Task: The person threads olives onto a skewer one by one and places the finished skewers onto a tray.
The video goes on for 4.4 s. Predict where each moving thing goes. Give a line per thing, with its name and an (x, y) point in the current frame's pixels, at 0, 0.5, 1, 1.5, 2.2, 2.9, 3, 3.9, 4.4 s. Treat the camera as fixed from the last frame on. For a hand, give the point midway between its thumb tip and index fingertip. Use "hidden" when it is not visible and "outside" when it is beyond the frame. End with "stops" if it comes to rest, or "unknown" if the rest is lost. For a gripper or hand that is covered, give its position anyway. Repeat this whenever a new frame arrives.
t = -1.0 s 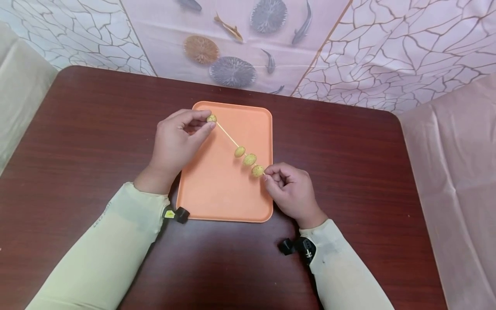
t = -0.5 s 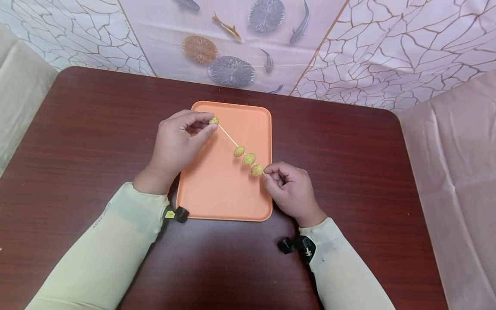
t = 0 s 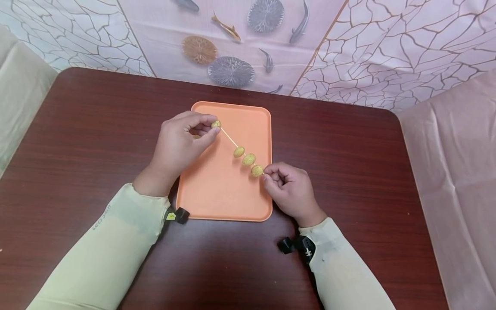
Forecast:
green olive: (216, 125) (223, 130) (229, 136) (231, 139) stops
left hand: (223, 126) (230, 131) (236, 139) (239, 142) (240, 144) (222, 131) (216, 128) (202, 140) (205, 137)

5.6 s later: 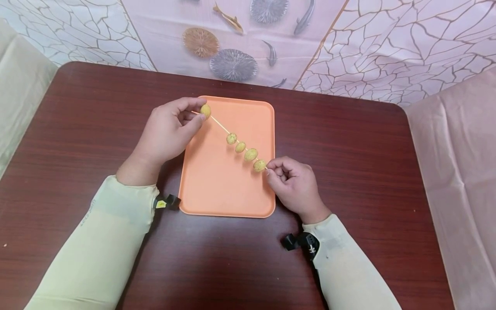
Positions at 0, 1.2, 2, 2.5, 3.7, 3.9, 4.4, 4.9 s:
green olive: (205, 110) (208, 114) (214, 118) (218, 121) (225, 128) (225, 128) stops
left hand: (211, 110) (215, 115) (222, 120) (225, 123) (232, 130) stops

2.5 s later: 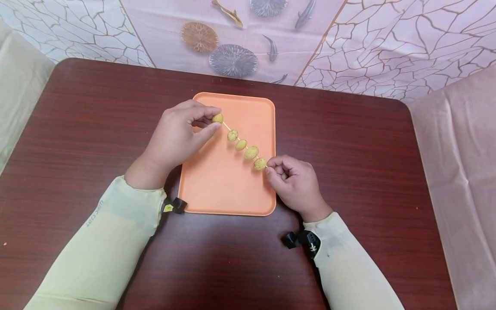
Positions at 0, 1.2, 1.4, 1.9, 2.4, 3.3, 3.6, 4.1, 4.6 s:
wooden skewer with green olives: (251, 152) (252, 152) (251, 152) (250, 153) (248, 153) (256, 147) (263, 143) stops
green olive: (233, 135) (233, 135) (233, 135) (232, 136) (229, 138) (247, 128) (257, 125) stops
green olive: (218, 118) (224, 125) (224, 125) (224, 127) (222, 128) (244, 119) (255, 117) stops
left hand: (225, 120) (232, 127) (232, 127) (231, 129) (230, 130) (219, 119) stops

